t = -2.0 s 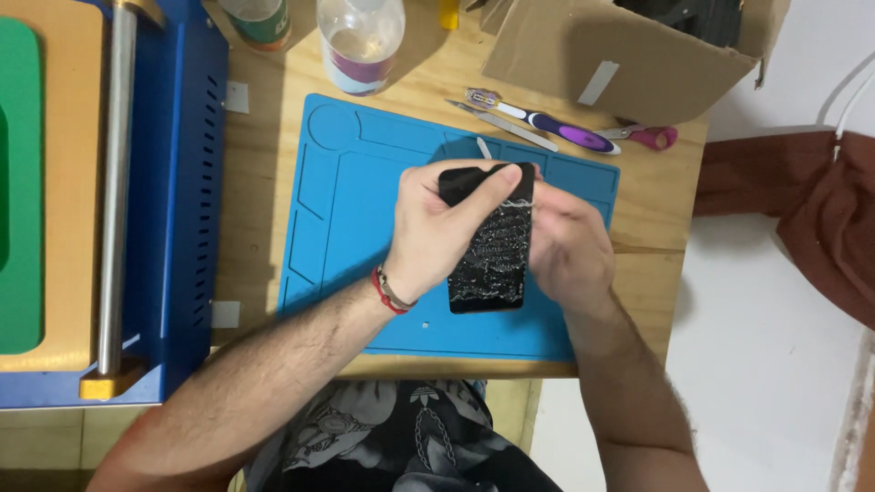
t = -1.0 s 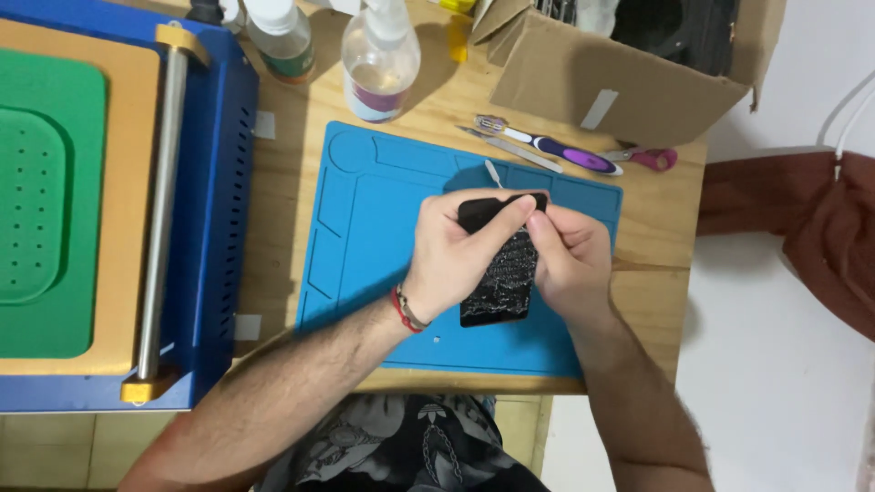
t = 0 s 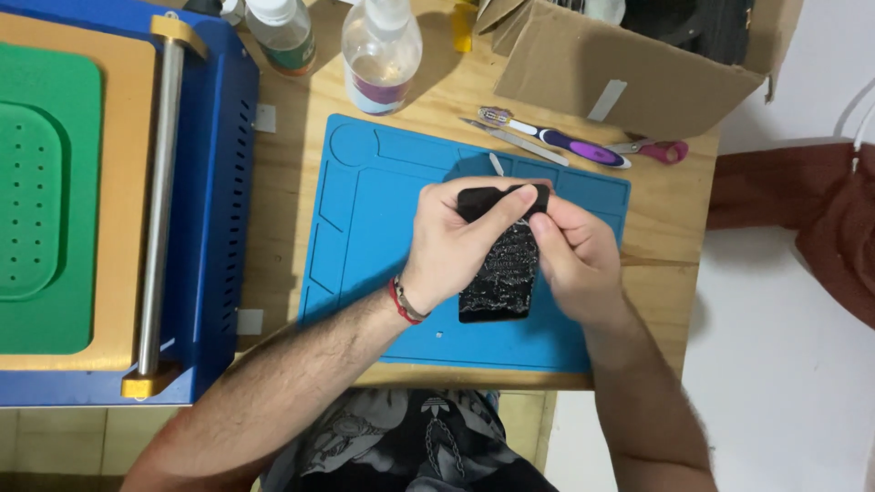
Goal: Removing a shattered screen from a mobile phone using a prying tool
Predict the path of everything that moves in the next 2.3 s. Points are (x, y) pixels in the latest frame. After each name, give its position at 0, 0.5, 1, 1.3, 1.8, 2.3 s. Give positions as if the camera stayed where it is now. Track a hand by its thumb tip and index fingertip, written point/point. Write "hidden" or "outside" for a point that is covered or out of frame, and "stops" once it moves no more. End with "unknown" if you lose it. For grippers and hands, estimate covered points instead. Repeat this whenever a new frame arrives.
black phone with shattered screen: (499, 254) (499, 253) (501, 238) (505, 234) (508, 220) (501, 247)
left hand: (532, 189)/(539, 184) (532, 190)/(541, 188) (492, 151)/(526, 161) (504, 175)/(507, 174) (456, 154)/(493, 169) (455, 141)/(550, 144)
right hand: (533, 224)/(516, 193) (526, 224)/(510, 195) (494, 225)/(519, 254) (502, 221)/(512, 230) (518, 211)/(517, 204) (507, 230)/(510, 233)

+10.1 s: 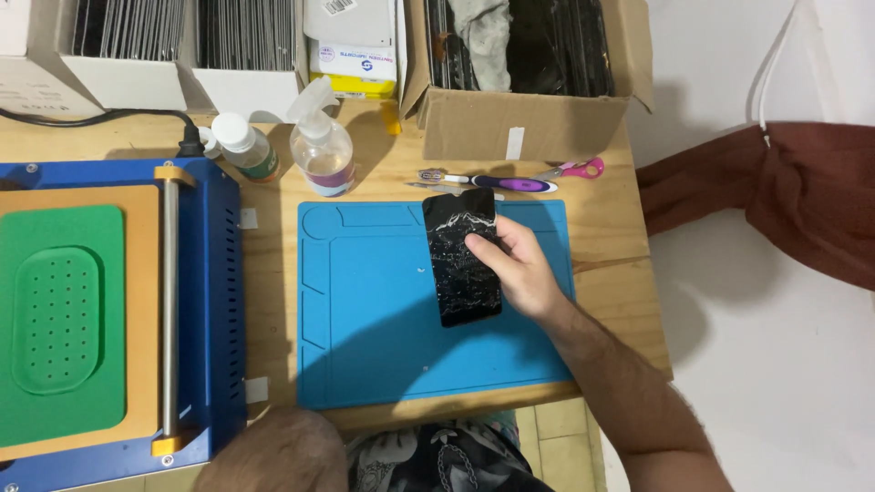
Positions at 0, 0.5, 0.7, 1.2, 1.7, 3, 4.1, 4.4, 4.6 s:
black phone with shattered screen: (463, 258) (464, 255) (464, 255) (471, 241) (462, 263) (465, 281) stops
right hand: (473, 235)/(458, 230) (473, 235)/(457, 228) (475, 233)/(459, 227) (481, 224)/(476, 222) (474, 241)/(462, 212) (492, 259)/(479, 254) (486, 252)/(478, 223) (479, 255)/(468, 228) (491, 246)/(476, 226)

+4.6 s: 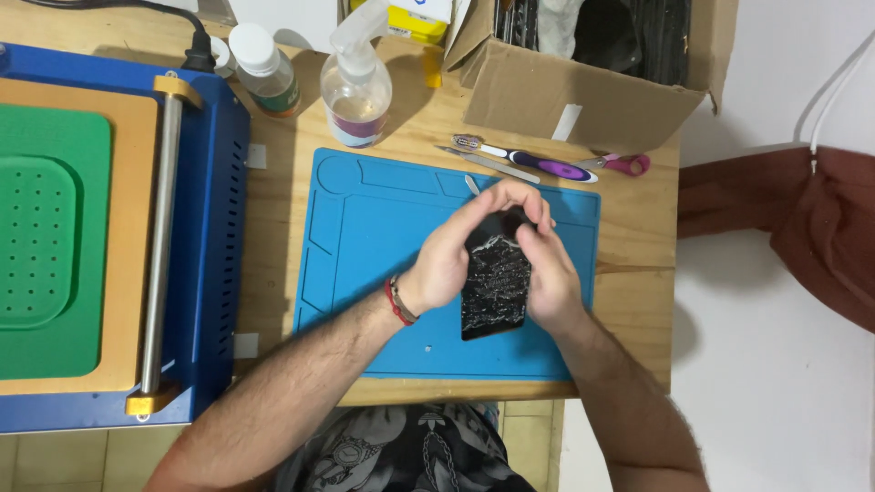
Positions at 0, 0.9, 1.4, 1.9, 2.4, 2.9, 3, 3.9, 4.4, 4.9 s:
left hand: (491, 193)/(545, 216) (488, 190)/(545, 218) (486, 186)/(540, 214) (483, 187)/(540, 221) (481, 183)/(537, 220) (479, 182)/(539, 219) (483, 186)/(541, 220) (493, 195)/(543, 223) (490, 189)/(540, 222) (484, 184)/(529, 228)
right hand: (523, 236)/(509, 211) (512, 237)/(497, 215) (506, 233)/(497, 211) (499, 242)/(492, 217) (498, 250)/(497, 218) (496, 253)/(495, 217) (495, 249)/(494, 216) (494, 248)/(499, 218) (491, 248)/(493, 218) (492, 254)/(486, 211)

